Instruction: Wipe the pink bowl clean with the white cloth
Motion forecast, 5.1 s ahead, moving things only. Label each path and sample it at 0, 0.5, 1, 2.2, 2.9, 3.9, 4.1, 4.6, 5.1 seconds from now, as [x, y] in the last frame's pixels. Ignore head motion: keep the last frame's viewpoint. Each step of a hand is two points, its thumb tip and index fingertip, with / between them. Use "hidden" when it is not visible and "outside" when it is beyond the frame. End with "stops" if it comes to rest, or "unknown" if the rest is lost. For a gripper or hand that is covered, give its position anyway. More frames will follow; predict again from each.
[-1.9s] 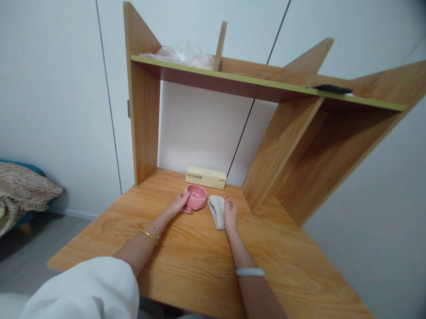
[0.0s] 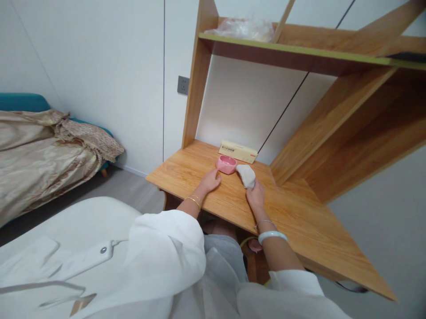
white cloth: hidden [245, 174] [248, 175] [254, 185] [256, 186] [241, 182] [241, 181] [241, 182] [259, 191]
left hand: [219, 178]/[220, 170] [224, 185]/[224, 175] stops

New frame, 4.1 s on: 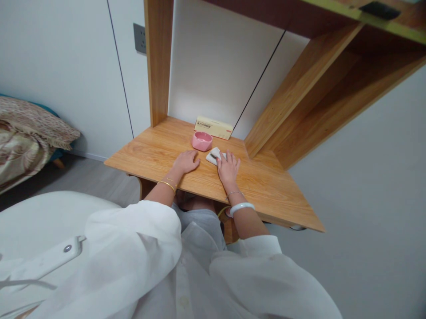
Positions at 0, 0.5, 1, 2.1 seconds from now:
pink bowl: [202, 141] [202, 141] [202, 141] [223, 143]
white cloth: [216, 157] [216, 158] [233, 165] [233, 163]
right hand: [217, 160]/[219, 154] [214, 163]/[220, 155] [238, 170]/[237, 169] [227, 140]/[228, 144]

